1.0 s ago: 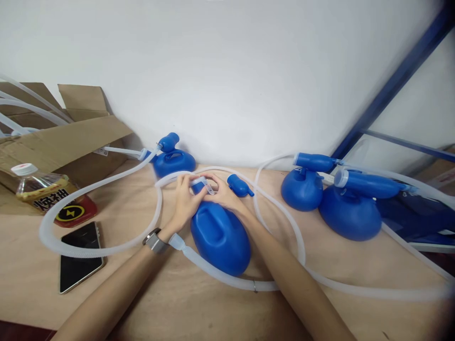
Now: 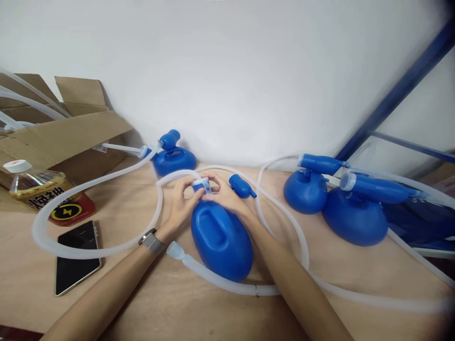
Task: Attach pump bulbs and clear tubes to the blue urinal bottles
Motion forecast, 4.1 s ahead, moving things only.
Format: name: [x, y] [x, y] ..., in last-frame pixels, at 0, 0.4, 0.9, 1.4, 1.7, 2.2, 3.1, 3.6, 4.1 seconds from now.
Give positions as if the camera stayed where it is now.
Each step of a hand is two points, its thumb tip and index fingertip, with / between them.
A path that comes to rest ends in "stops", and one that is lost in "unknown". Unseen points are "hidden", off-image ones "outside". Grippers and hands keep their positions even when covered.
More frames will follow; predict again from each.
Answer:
blue urinal bottle: [221, 240] [221, 239] [223, 242] [225, 244] [225, 243] [222, 239] [215, 242] [215, 241] [196, 217]
translucent bottle cap with connector: [200, 183] [201, 182] [196, 185] [197, 185] [196, 185] [204, 183] [199, 184] [197, 184] [150, 192]
left hand: [202, 188]/[198, 181] [201, 185]/[196, 184] [204, 192]/[195, 183] [201, 189]/[195, 186] [202, 190]/[196, 188] [214, 185]/[214, 191] [208, 187]/[214, 190] [209, 191]/[211, 189] [172, 190]/[166, 183]
right hand: [202, 199]/[202, 179] [201, 199]/[201, 179] [201, 206]/[198, 180] [199, 206]/[197, 183] [200, 205]/[197, 183] [214, 195]/[202, 178] [203, 199]/[203, 176] [201, 200]/[201, 175] [232, 184]/[236, 170]

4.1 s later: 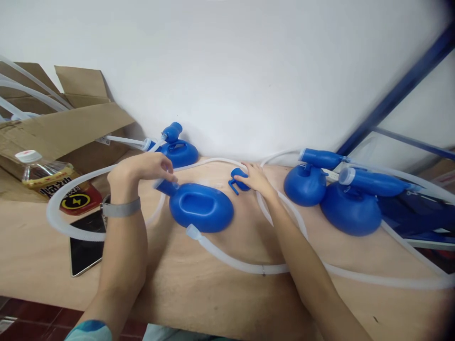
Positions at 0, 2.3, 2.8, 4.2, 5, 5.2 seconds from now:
blue urinal bottle: [200, 207] [230, 214] stops
blue pump bulb with handle: [240, 180] [268, 173] [256, 167] [240, 162] [252, 167] [252, 168]
translucent bottle cap with connector: [160, 181] [189, 186] stops
clear lid with strap: hidden [216, 136] [236, 156] [230, 148] hidden hidden
left hand: [177, 181]/[171, 175] [227, 129]/[217, 131] [245, 161]/[239, 149] [228, 152]/[237, 141] [240, 160]/[253, 151] [236, 159]/[250, 151]
right hand: [234, 177]/[238, 164] [267, 174]/[257, 159] [254, 148]/[247, 159] [247, 153]/[240, 138] [244, 163]/[234, 147] [247, 160]/[234, 152]

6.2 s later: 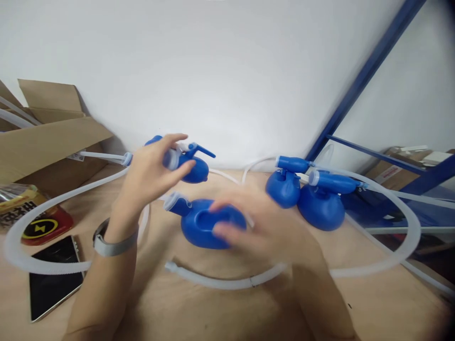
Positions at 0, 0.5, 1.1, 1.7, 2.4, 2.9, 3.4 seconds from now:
blue pump bulb with handle: [191, 168] [170, 172] [196, 169] [210, 176] [226, 185] [164, 144] [144, 138]
clear corrugated tube: [270, 274] [283, 236] [316, 193] [339, 168] [329, 183] [261, 193] [264, 171]
clear lid with strap: [171, 158] [140, 155] [162, 152] [178, 171] [196, 190] [123, 145] [97, 140]
metal hose clamp: [252, 281] hidden hidden hidden hidden [275, 205] [294, 182]
left hand: [193, 162]/[187, 138] [163, 145]/[162, 139] [179, 142]/[181, 138] unknown
right hand: [207, 227]/[204, 212] [202, 237]/[189, 230] [245, 191]/[236, 186] [263, 178]/[251, 172] [250, 186]/[240, 175] [290, 208]/[279, 197] [298, 178]/[292, 181]

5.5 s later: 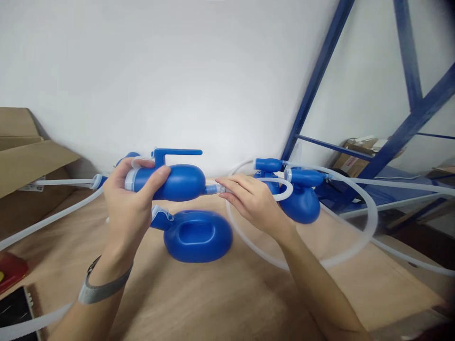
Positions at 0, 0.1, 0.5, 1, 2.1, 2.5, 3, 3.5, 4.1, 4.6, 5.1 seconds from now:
blue pump bulb with handle: hidden [172, 182] [180, 186] [175, 181] [179, 183] [181, 185] [173, 178] [177, 178] stops
clear corrugated tube: [289, 188] [287, 187] [285, 184] [284, 182] [288, 188] [290, 188] [285, 172] [287, 171] stops
clear lid with strap: hidden [132, 178] [146, 179] [139, 178] [142, 180] [144, 181] [133, 180] [137, 181] [137, 185] [133, 185] [137, 185]
right hand: [220, 193]/[216, 183] [222, 192]/[216, 183] [231, 194]/[220, 192] [224, 190]/[222, 189] [228, 199]/[225, 182] [225, 200]/[224, 189] [234, 212]/[236, 207] [225, 187]/[213, 192] [223, 187]/[220, 201] [222, 186]/[221, 201] [219, 188]/[219, 205]

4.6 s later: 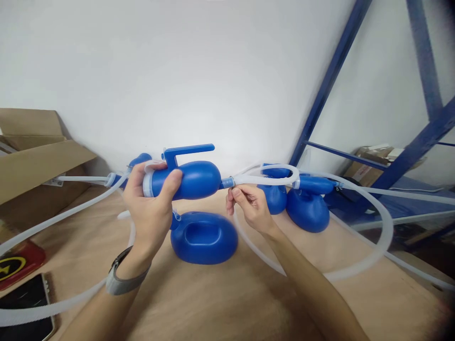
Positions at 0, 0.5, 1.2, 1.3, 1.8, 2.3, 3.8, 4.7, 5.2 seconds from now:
blue urinal bottle: [204, 238] [204, 238] [204, 238] [204, 238] [205, 240] [213, 234] [201, 187] stops
blue pump bulb with handle: [188, 180] [189, 181] [189, 184] [191, 186] [182, 221] [189, 201] [192, 173] stops
clear corrugated tube: [295, 174] [296, 174] [297, 175] [295, 176] [263, 201] [249, 195] [230, 163] stops
clear lid with strap: [148, 184] [152, 184] [151, 190] [154, 199] [174, 210] [182, 214] [197, 178] stops
blue urinal bottle: [274, 197] [274, 197] [274, 197] [274, 197] [274, 197] [274, 197] [242, 242] [220, 254] [220, 254]
blue pump bulb with handle: [275, 170] [275, 170] [275, 170] [275, 170] [275, 170] [275, 170] [246, 200] [218, 210] [221, 208]
clear corrugated tube: [370, 262] [370, 262] [370, 262] [370, 262] [370, 262] [370, 262] [290, 309] outside outside
clear lid with strap: [263, 170] [263, 170] [263, 170] [263, 170] [263, 170] [263, 170] [221, 198] [203, 204] [195, 209]
white plastic ring: hidden hidden hidden hidden hidden hidden [220, 197] [212, 201] [207, 204]
left hand: [178, 169]/[167, 169] [178, 169]/[168, 171] [182, 177]/[167, 173] [189, 186]/[169, 176] [177, 231]/[196, 236] [195, 235]/[211, 215] [205, 188]/[212, 189] [210, 191]/[206, 206] [202, 203]/[199, 201]
right hand: [231, 189]/[229, 203] [228, 191]/[227, 207] [225, 190]/[221, 205] [226, 188]/[221, 204] [208, 242]/[201, 210] [207, 233]/[198, 205] [233, 234]/[227, 222] [210, 217]/[217, 196] [219, 217]/[220, 196]

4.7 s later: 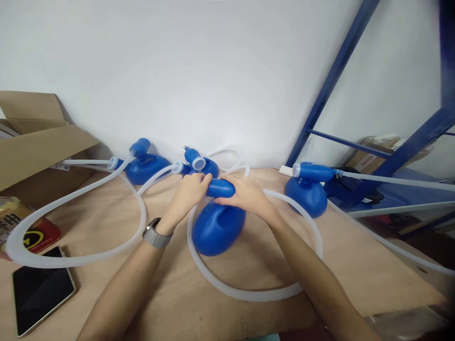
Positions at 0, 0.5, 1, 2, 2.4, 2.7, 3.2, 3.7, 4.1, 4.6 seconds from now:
blue pump bulb with handle: [220, 189] [224, 187] [224, 190] [226, 192] [230, 190] [228, 188] [221, 188] [219, 190] [214, 189] [197, 174]
clear corrugated tube: [256, 296] [256, 296] [256, 296] [256, 296] [254, 300] [253, 300] [254, 303] [252, 303] [250, 305] [236, 318]
clear lid with strap: [205, 187] [197, 192] [178, 201] [175, 210] stops
white plastic ring: [214, 184] [209, 186] [209, 189] [193, 187] [175, 208] stops
left hand: [212, 175]/[208, 190] [204, 188]/[201, 186] [185, 193]/[182, 192] [192, 194]/[188, 197] [182, 206]/[181, 203] [211, 191]/[213, 173] [221, 195]/[216, 181] [219, 199]/[216, 181] [212, 195]/[212, 174] [196, 176]/[186, 160]
right hand: [212, 200]/[219, 182] [220, 200]/[221, 181] [220, 200]/[220, 182] [222, 205]/[217, 185] [243, 200]/[239, 180] [245, 193]/[243, 188] [234, 202]/[229, 179] [217, 209]/[220, 181] [212, 203]/[212, 168] [223, 182]/[223, 178]

